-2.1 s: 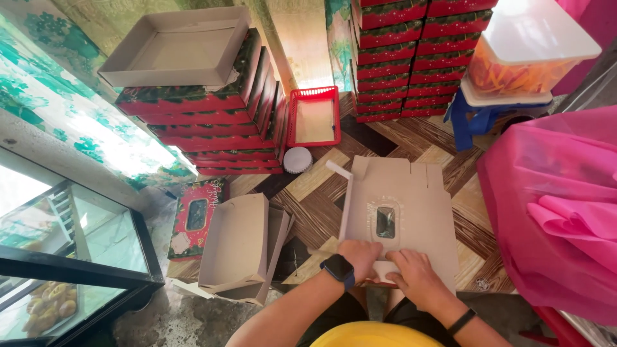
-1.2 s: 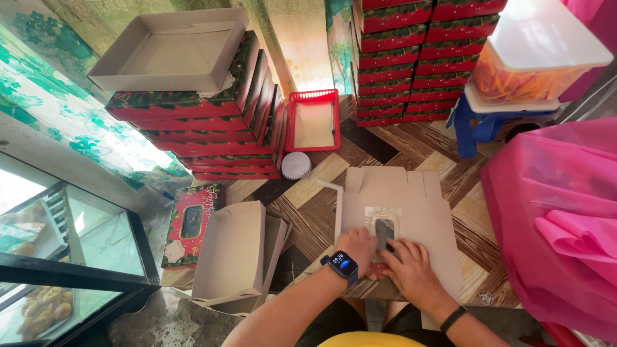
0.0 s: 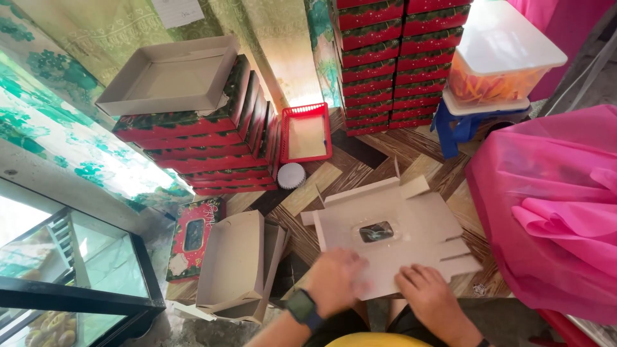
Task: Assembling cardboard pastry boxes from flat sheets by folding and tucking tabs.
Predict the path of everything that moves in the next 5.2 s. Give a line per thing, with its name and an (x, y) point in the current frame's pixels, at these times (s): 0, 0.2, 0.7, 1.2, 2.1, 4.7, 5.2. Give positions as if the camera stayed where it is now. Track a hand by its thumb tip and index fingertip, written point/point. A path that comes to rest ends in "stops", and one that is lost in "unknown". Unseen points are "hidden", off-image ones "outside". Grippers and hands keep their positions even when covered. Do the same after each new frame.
red windowed cardboard box lid: (386, 234) (386, 235) (386, 238) (384, 240) (383, 237) (365, 222) (367, 222)
left hand: (361, 275)/(361, 261) (371, 288)/(361, 287) (370, 285)/(365, 269) (374, 275)/(359, 276) (365, 254)/(363, 232) (396, 283)/(393, 283) (369, 299)/(365, 270)
right hand: (403, 285)/(397, 276) (387, 287)/(393, 286) (378, 282)/(387, 263) (382, 274)/(397, 278) (399, 264)/(404, 236) (388, 287)/(392, 292) (370, 291)/(377, 274)

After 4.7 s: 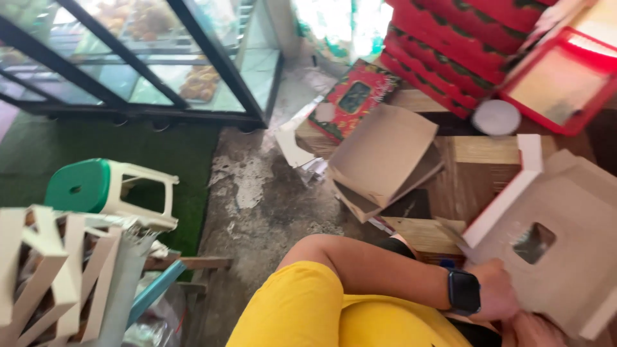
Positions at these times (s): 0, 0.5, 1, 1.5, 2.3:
red windowed cardboard box lid: (545, 241) (542, 242) (546, 237) (551, 238) (603, 230)
left hand: (504, 312)/(499, 308) (461, 294)/(482, 272) (480, 266)/(496, 245) (513, 267)/(510, 259) (578, 278)/outside
right hand: (507, 314)/(503, 320) (478, 295)/(501, 291) (511, 271)/(525, 257) (525, 293)/(555, 280) (545, 307)/(544, 283)

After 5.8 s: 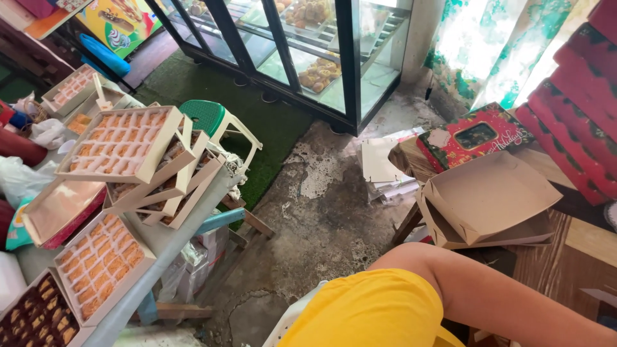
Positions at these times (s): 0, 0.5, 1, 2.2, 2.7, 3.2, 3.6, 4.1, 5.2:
plain brown cardboard box base: (492, 195) (492, 195) (492, 195) (492, 195) (492, 195) (492, 195) (492, 195) (492, 195) outside

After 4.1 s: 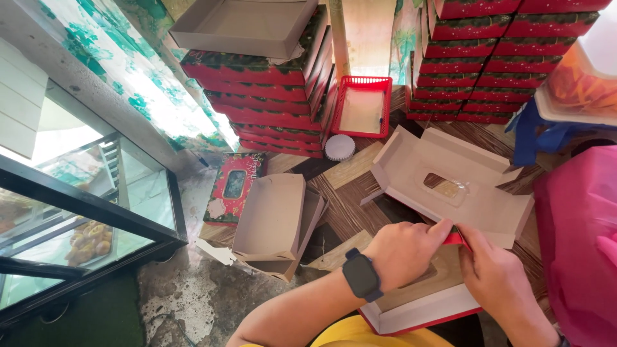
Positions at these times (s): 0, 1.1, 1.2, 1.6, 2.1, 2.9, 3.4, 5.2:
red windowed cardboard box lid: (424, 284) (480, 244) (490, 247) (482, 198) (470, 277) (447, 227) (453, 226) hidden
plain brown cardboard box base: (270, 216) (395, 226) (402, 228) (429, 229) (424, 215) (435, 284) (434, 284) hidden
left hand: (428, 261)/(438, 231) (349, 208)/(334, 177) (361, 198)/(350, 174) (398, 183)/(383, 164) (385, 185)/(370, 165) (427, 226)/(426, 226) (421, 228)/(420, 206) (377, 226)/(366, 198)
right hand: (465, 251)/(458, 226) (525, 231)/(519, 223) (531, 236)/(524, 227) (530, 233)/(512, 219) (493, 243)/(495, 237) (485, 238)/(467, 235) (476, 240)/(480, 222) (443, 34)/outside

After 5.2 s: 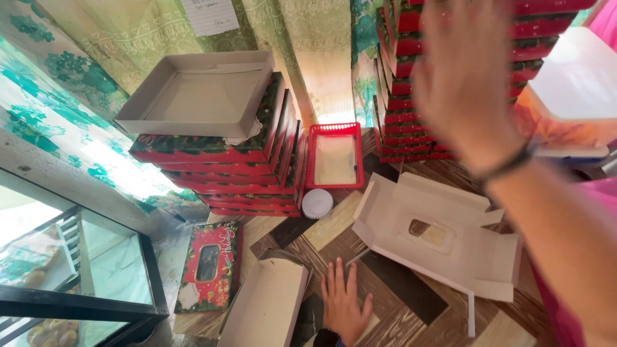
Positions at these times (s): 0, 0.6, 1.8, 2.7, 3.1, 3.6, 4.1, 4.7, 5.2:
red windowed cardboard box lid: (436, 234) (434, 266) (435, 338) outside outside outside outside (424, 332) outside
left hand: (369, 295)/(353, 265) (377, 303)/(361, 272) (390, 283)/(382, 262) (403, 304)/(415, 300) (411, 320)/(422, 317) (422, 306)/(434, 307) (423, 304)/(432, 306) (427, 291)/(401, 259) (448, 307)/(450, 278)
right hand: (402, 110)/(415, 64) (420, 310)/(417, 306) (487, 302)/(488, 268) (464, 289)/(469, 289) (468, 323)/(475, 314) (467, 307)/(469, 291) (470, 321)/(463, 273) (477, 293)/(481, 278) (467, 314)/(476, 288)

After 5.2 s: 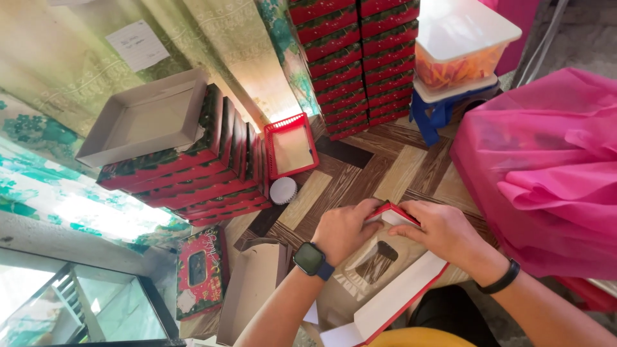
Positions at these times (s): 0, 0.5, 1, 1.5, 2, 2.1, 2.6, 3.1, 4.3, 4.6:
red windowed cardboard box lid: (378, 270) (373, 266) (382, 223) (376, 242) (389, 268) (394, 273) (393, 275) (391, 280) (386, 286) (382, 282)
left hand: (379, 228)/(376, 206) (371, 219)/(370, 209) (343, 209)/(341, 191) (333, 207)/(331, 192) (340, 235)/(355, 222) (349, 231)/(360, 223) (354, 232)/(354, 220) (359, 248)/(360, 237) (373, 236)/(367, 225) (356, 231)/(362, 230)
right hand: (394, 229)/(398, 209) (392, 224)/(394, 207) (435, 199)/(425, 174) (403, 227)/(401, 207) (415, 232)/(397, 197) (415, 235)/(389, 206) (405, 215)/(407, 206) (396, 246)/(409, 235) (394, 245)/(387, 203) (397, 232)/(388, 210)

